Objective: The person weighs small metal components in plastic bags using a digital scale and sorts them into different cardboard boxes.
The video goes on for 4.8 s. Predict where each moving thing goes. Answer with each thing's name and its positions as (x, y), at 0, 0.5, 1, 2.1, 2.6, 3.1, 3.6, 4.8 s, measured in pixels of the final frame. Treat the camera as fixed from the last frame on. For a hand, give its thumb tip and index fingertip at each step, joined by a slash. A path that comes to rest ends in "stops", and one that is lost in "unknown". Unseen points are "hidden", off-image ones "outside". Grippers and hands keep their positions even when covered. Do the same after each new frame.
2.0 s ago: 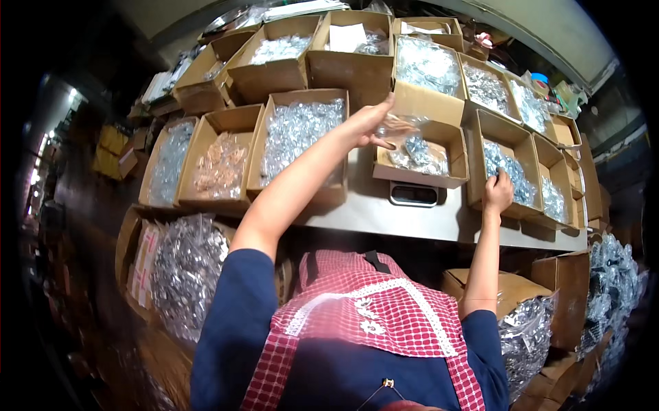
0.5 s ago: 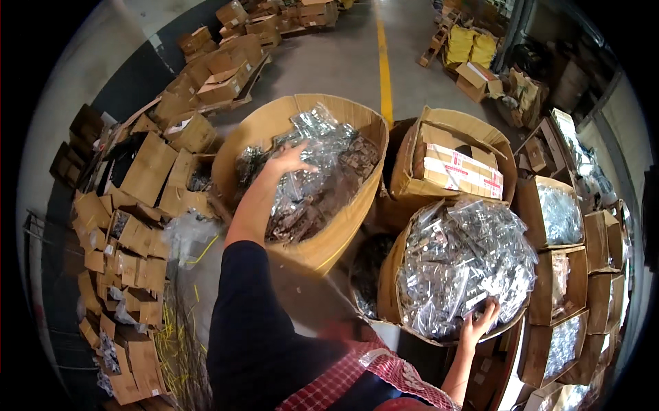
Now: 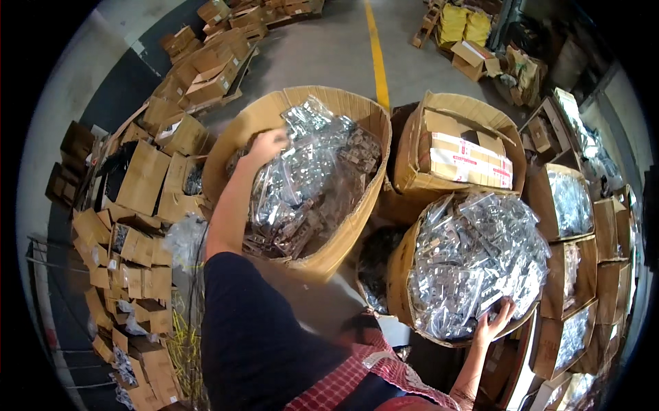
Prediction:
clear bag of metal hinges: hidden (289, 139) (324, 159) outside (542, 400) (527, 393) (525, 385) (537, 396)
left hand: (289, 144)/(284, 139) (278, 132)/(289, 126) (324, 141)/(321, 145) (544, 410)/outside (553, 383)/(532, 383) (539, 379)/(524, 377) (522, 379)/(522, 366) (552, 401)/(553, 391)
right hand: (485, 312)/(507, 300) (485, 311)/(507, 299) (484, 312)/(496, 301) outside (531, 405)/(529, 402) outside outside (542, 400)/(548, 393)

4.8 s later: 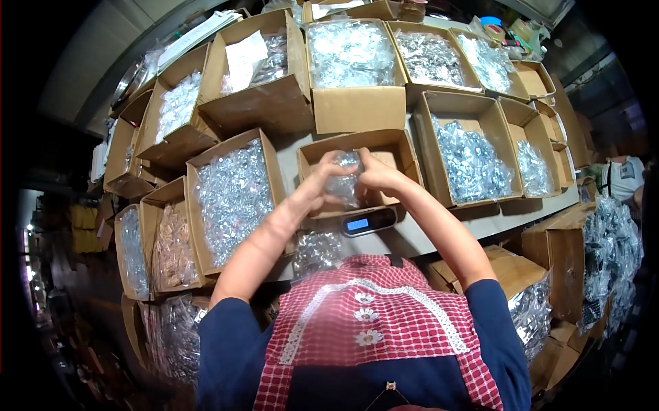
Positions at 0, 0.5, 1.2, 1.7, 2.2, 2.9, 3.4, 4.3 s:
clear bag of metal hinges: (318, 253) (318, 253) (312, 256) (321, 261) (330, 260) (334, 262) (333, 266) (360, 274)
bunch of small hardware bags: (345, 177) (332, 167) (284, 171) (301, 164) (334, 161) (323, 161) (328, 165) (363, 184)
left hand: (352, 172)/(346, 155) (331, 155)/(348, 157) (277, 172)/(287, 170) (295, 162)/(312, 164) (332, 160)/(343, 154) (324, 161)/(326, 156) (331, 162)/(334, 158) (365, 171)/(364, 131)
right hand: (358, 187)/(354, 158) (340, 181)/(331, 135) (311, 276)/(300, 235) (319, 278)/(313, 253) (321, 261)/(317, 250) (334, 280)/(313, 259) (342, 277)/(324, 252) (375, 283)/(374, 256)

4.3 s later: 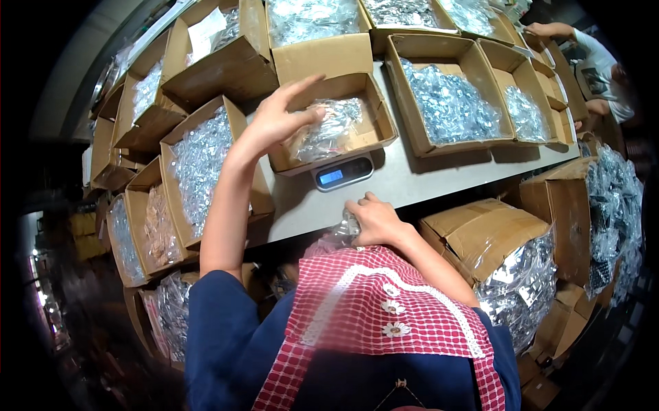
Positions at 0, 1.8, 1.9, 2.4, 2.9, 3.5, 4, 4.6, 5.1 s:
small cardboard weighing tray: (334, 123) (334, 123) (334, 123) (334, 123) (334, 123) (334, 122) (380, 69) (577, 80) (568, 81)
clear bag of metal hinges: (342, 231) (316, 103) (326, 113) (321, 128) (321, 128) (321, 128) hidden hidden hidden
second clear bag of metal hinges: hidden (406, 70) (396, 61) (334, 124) (334, 124) (334, 124) hidden hidden hidden
left hand: (323, 115)/(320, 76) (281, 112)/(292, 93) (297, 115)/(299, 102) (242, 144)/(218, 131) (261, 165)/(237, 147) (260, 161)/(226, 144) (250, 166)/(221, 151) (235, 177)/(211, 169) (244, 172)/(223, 166)
right hand: (356, 240)/(354, 210) (421, 61)/(416, 62) (410, 53)/(404, 52) (392, 64)/(395, 52) (409, 92)/(407, 84) (390, 117)/(388, 117) (460, 111)/(433, 102) (580, 94)/(588, 109) (568, 92)/(586, 100)

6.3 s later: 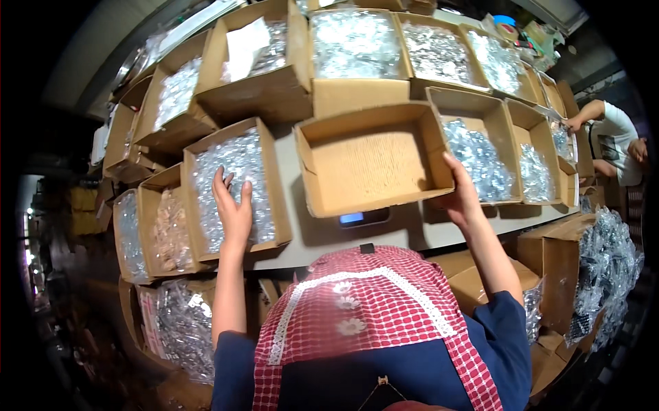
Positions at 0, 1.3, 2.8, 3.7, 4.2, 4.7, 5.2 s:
small cardboard weighing tray: (374, 159) (350, 171) stops
small bag of metal rings: hidden (131, 111) (118, 112) (136, 90) (159, 79) (154, 85) (142, 90)
left hand: (247, 183)/(221, 168) (123, 106)/(131, 99) (108, 108)/(111, 111) (123, 68)/(151, 45) (150, 64)/(153, 57) (146, 72)/(142, 66) (125, 80)/(128, 66)
right hand: (448, 156)/(435, 151) (478, 185)/(484, 178) (474, 181)/(479, 174) (470, 182)/(475, 174) stops

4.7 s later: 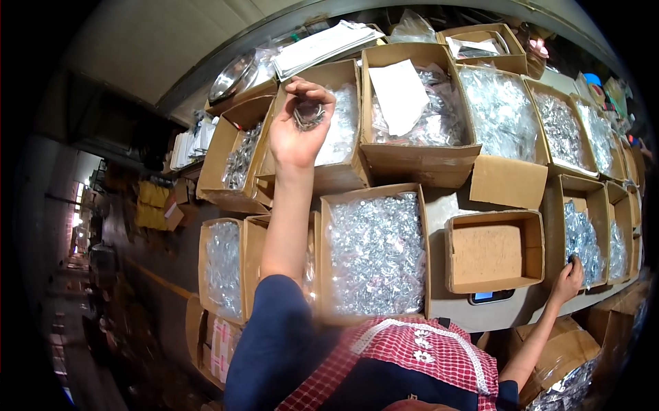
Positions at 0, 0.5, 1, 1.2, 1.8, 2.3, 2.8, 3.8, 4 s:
small bag of metal rings: (308, 112) (304, 117) (314, 102) hidden hidden hidden (457, 189) hidden hidden
small clear bag of pale fittings: hidden hidden hidden hidden (379, 105) (412, 118) (514, 236) (559, 253) (559, 253)
small clear bag of silver parts: hidden hidden hidden hidden hidden hidden hidden (528, 99) (548, 107)
left hand: (294, 91)/(292, 81) (273, 94)/(280, 76) (319, 95)/(323, 97) (350, 138)/(331, 136) (383, 87)/(386, 95) (404, 120)/(407, 119) (493, 173)/(482, 176) (523, 91)/(524, 95) (551, 108)/(546, 110)

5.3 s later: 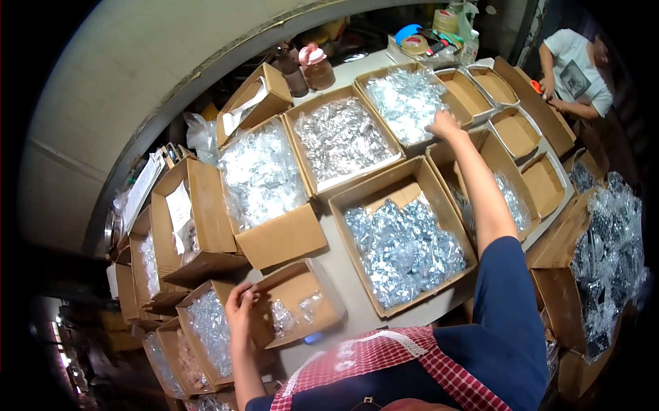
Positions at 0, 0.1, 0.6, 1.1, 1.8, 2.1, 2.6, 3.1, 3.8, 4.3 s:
small clear bag of shiny fasteners: (435, 125) (431, 126) (376, 190) (304, 309) hidden hidden hidden hidden hidden hidden
small clear bag of screws: hidden hidden hidden (472, 193) (370, 238) (294, 290) (305, 289) (305, 289) hidden hidden
small bag of bluish screws: hidden hidden hidden hidden hidden (433, 203) (288, 307) (290, 306) hidden hidden
left hand: (250, 292)/(252, 285) (240, 299)/(241, 293) (310, 270)/(306, 254) (285, 297)/(285, 284) (318, 282)/(341, 274) (292, 292)/(296, 289) (259, 303)/(260, 295) (221, 278)/(220, 276) (189, 343)/(189, 346) (196, 342)/(194, 348)
right hand: (435, 124)/(435, 116) (432, 123)/(435, 116) (385, 179)/(384, 169) (444, 194)/(451, 177) (406, 220)/(397, 199) (436, 218)/(432, 206) (355, 252)/(340, 216) (400, 259)/(398, 244) (428, 228)/(426, 217) (439, 219)/(437, 209)

